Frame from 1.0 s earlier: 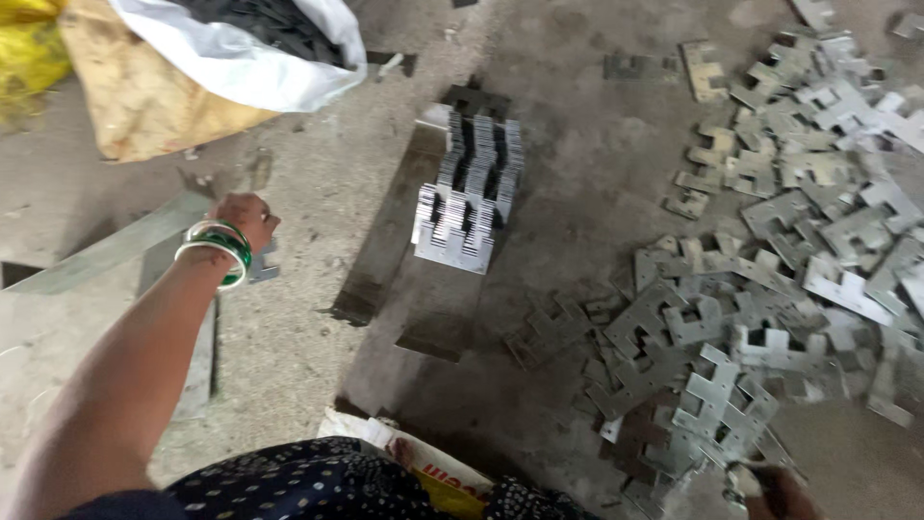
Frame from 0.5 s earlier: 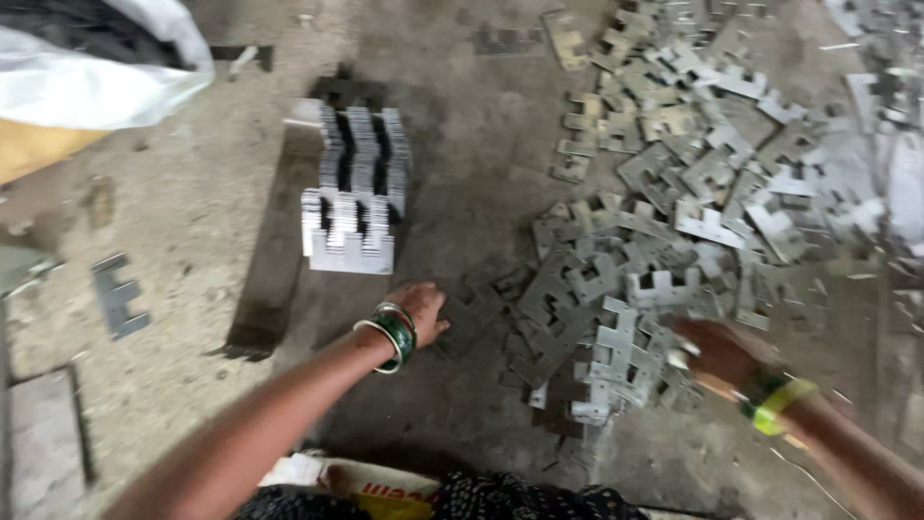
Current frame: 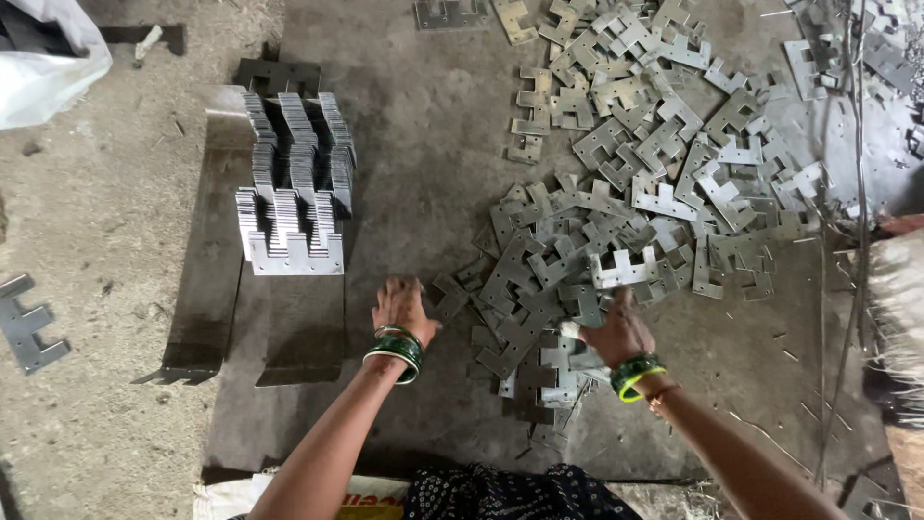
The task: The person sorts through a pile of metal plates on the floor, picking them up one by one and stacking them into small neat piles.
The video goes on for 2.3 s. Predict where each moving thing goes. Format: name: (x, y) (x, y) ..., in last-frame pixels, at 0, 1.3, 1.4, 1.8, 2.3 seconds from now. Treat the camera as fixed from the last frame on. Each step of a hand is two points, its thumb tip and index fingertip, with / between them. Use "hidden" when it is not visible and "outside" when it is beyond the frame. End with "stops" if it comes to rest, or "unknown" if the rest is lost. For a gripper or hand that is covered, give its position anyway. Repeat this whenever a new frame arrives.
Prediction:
small stack of E-shaped metal plates: (453, 295) (515, 321) (512, 321) (526, 353) (506, 351)
left hand: (438, 326)/(412, 283) (498, 323)/(492, 309) (498, 327)/(483, 307) (512, 355)/(491, 329) (485, 333)/(492, 325)
right hand: (576, 328)/(609, 295) (626, 290)/(610, 270) (627, 299)/(616, 277) (608, 339)/(642, 314) (579, 362)/(591, 333)

